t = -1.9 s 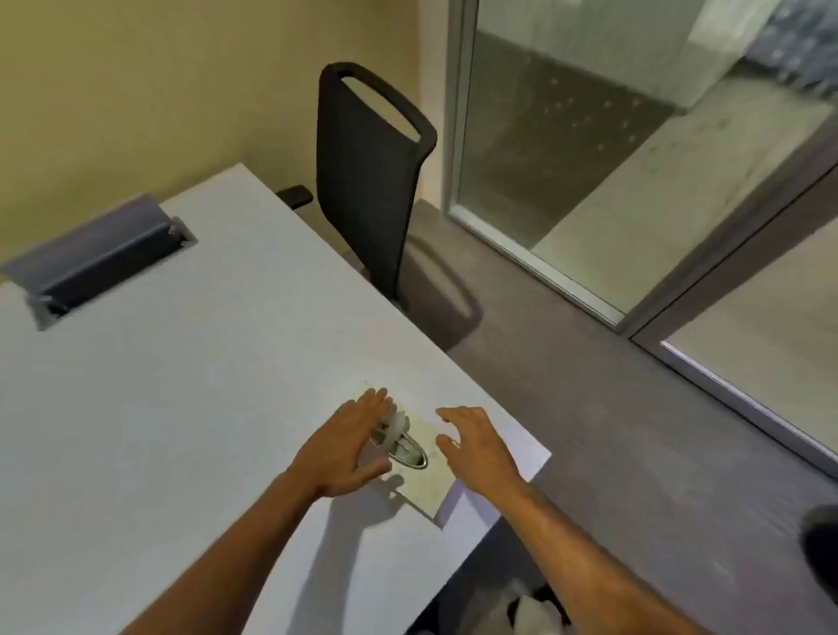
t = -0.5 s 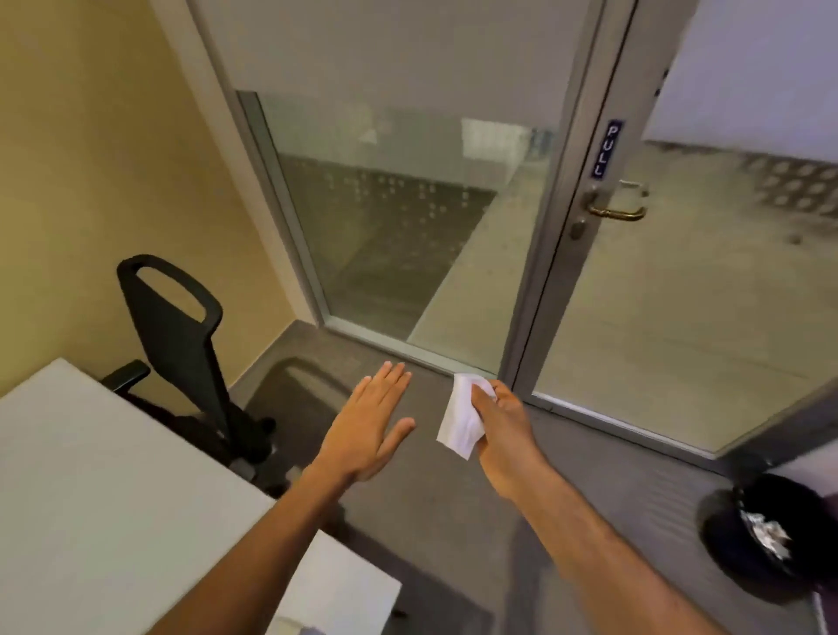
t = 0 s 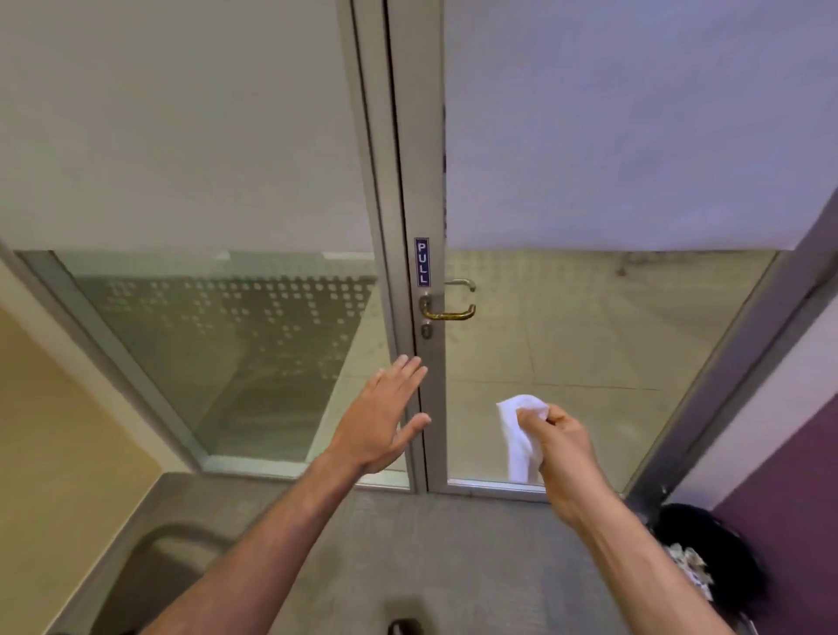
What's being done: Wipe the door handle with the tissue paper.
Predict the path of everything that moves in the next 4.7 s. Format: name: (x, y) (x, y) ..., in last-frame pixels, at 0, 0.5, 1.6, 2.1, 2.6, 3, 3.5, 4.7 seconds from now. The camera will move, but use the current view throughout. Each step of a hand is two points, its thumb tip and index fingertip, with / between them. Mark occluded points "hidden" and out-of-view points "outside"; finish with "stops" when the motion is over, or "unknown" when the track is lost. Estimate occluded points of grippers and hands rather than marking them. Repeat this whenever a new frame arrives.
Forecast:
white tissue paper: (520, 433) (504, 331) (459, 294) (468, 304) (452, 312) (434, 300) (427, 299) hidden
left hand: (431, 410)/(422, 368) (437, 283)/(442, 254) (453, 246)/(472, 217) stops
right hand: (518, 421)/(513, 417) (504, 320)/(506, 319) (475, 288)/(470, 287) (478, 308)/(467, 298) (458, 323)/(453, 310) (438, 298)/(428, 288) (441, 298)/(436, 292) (466, 320)/(457, 316)

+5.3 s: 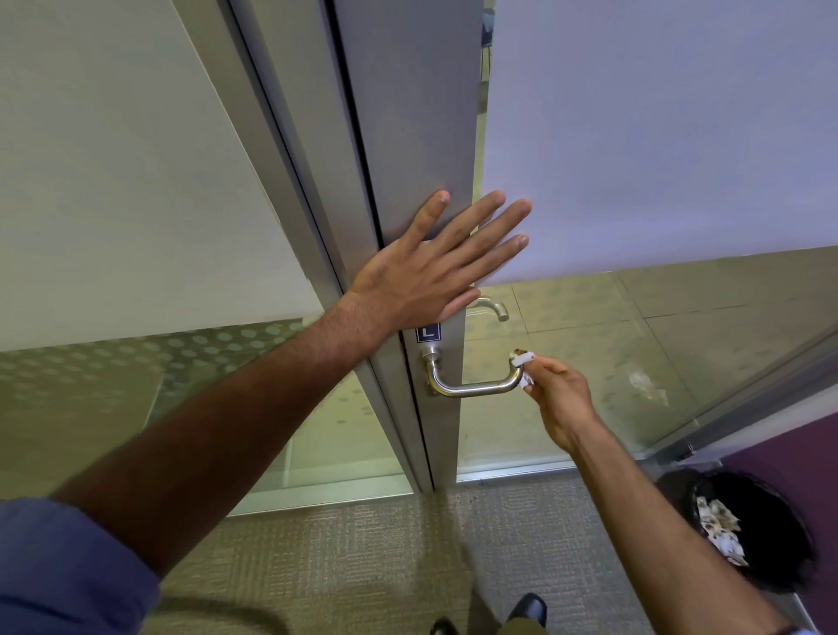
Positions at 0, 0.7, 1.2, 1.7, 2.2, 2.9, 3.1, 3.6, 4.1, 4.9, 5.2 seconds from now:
white tissue paper: (522, 367) (504, 380) (512, 369) (525, 375) (431, 395) (454, 365) (432, 374) (497, 355) (519, 362) (426, 379) (482, 409)
right hand: (522, 365)/(516, 359) (509, 375)/(502, 371) (524, 370)/(515, 362) (527, 372)/(531, 363) (431, 386)/(426, 375) (460, 363)/(455, 360) (441, 374)/(432, 374) (506, 350)/(502, 356) (522, 360)/(519, 362) (425, 389)/(414, 379) (480, 402)/(474, 397)

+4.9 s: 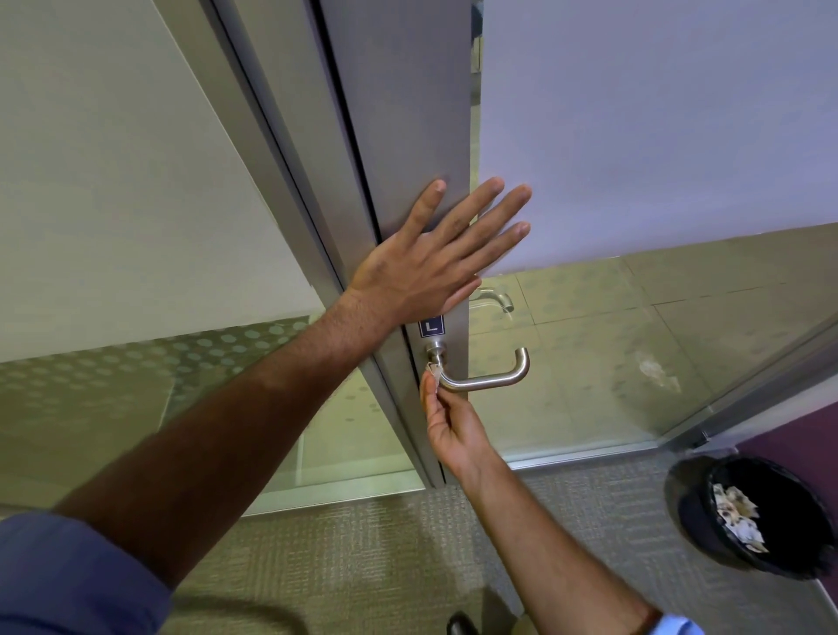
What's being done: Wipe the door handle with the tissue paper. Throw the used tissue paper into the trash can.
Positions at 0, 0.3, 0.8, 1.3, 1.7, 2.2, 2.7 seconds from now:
white tissue paper: (432, 373) (490, 402) (502, 352) (577, 362) (721, 394) outside (816, 522)
left hand: (483, 277)/(527, 218) (484, 274)/(529, 216) (484, 276)/(528, 215) (474, 268)/(515, 210) (610, 352)/(616, 280) (837, 468)/(797, 419) (780, 502)/(761, 466)
right hand: (432, 383)/(420, 374) (487, 394)/(481, 389) (510, 351)/(502, 349) (590, 359)/(590, 357) (747, 393)/(744, 381) outside (819, 523)/(819, 518)

